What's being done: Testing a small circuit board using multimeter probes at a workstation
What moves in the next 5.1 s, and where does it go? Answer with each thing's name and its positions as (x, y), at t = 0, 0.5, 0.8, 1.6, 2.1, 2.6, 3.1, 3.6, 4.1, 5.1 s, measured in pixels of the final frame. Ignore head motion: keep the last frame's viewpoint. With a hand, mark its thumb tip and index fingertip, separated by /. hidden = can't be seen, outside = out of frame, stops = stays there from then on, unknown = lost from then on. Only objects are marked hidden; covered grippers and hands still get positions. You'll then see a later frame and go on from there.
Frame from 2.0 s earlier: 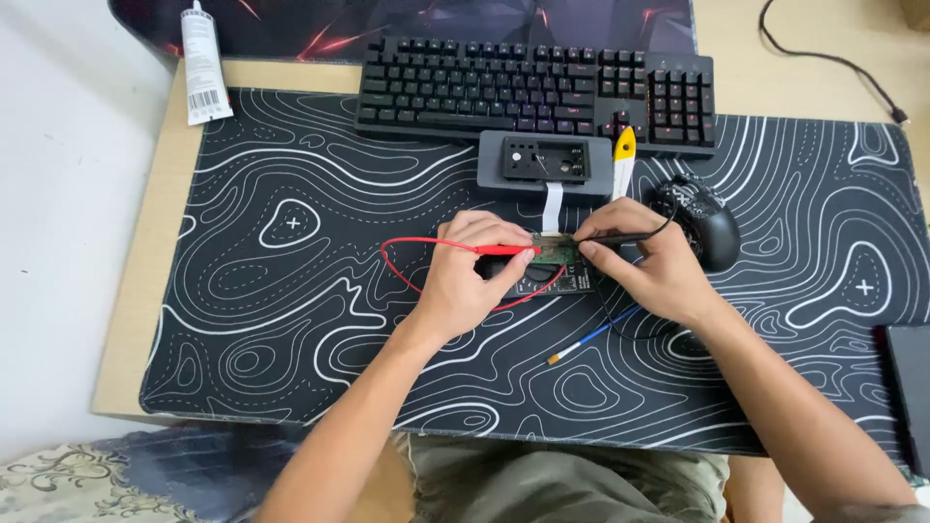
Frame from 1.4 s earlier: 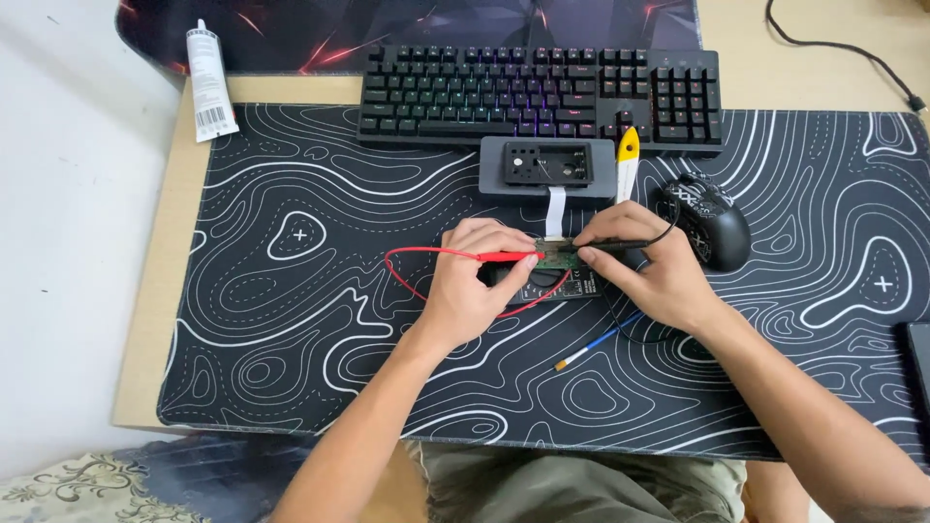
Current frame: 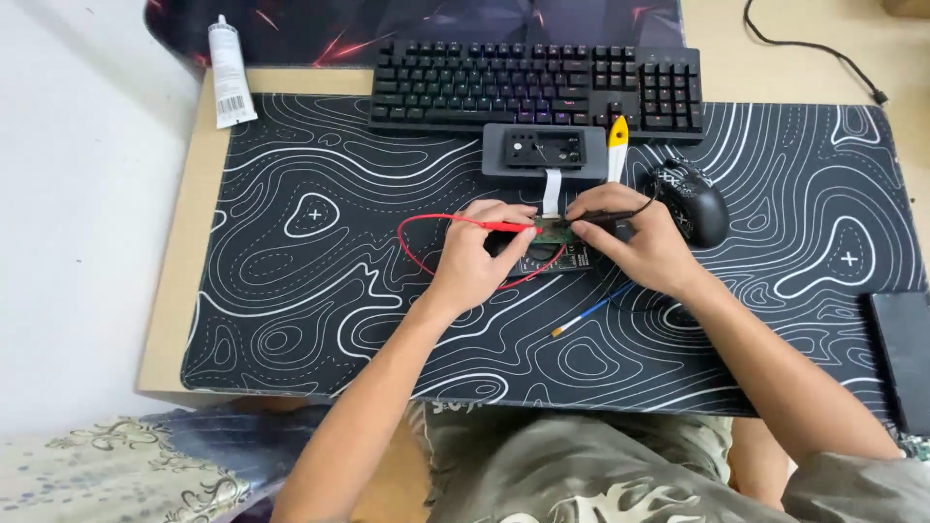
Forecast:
black multimeter probe: (602, 216) (600, 220) (603, 223) (644, 182) (640, 191) (617, 210) (610, 216) stops
right hand: (576, 224)/(566, 216) (575, 224)/(565, 214) (575, 226)/(565, 215) (626, 184)/(622, 172) (616, 197)/(614, 182) (592, 217)/(583, 210) (581, 225)/(572, 215) (586, 228)/(580, 212) (580, 227)/(578, 215) (577, 228)/(575, 215)

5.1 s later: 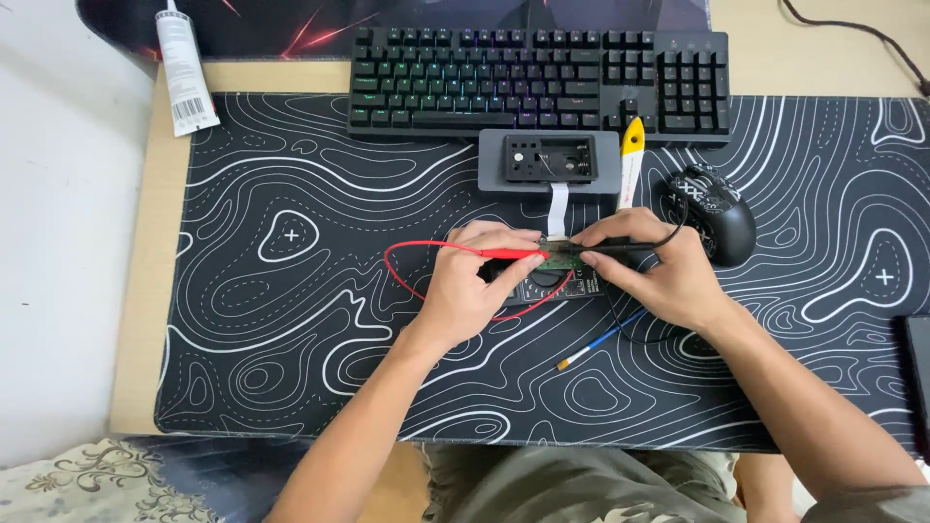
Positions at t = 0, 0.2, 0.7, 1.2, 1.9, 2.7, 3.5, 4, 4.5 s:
red multimeter probe: (511, 253) (511, 253) (511, 255) (512, 254) (512, 252) (512, 249) (512, 265) (509, 268) (505, 272)

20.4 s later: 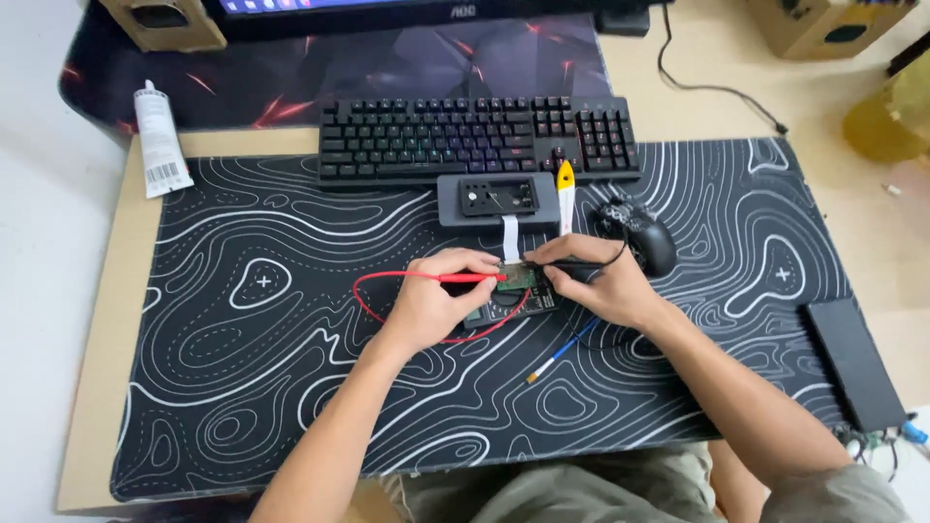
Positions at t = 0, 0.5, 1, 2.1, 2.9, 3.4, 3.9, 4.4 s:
black multimeter probe: (570, 264) (569, 270) (633, 178) (627, 182) (574, 268) stops
right hand: (543, 266)/(530, 258) (542, 272)/(529, 261) (617, 224)/(615, 188) (608, 227)/(607, 200) (555, 271)/(539, 261) stops

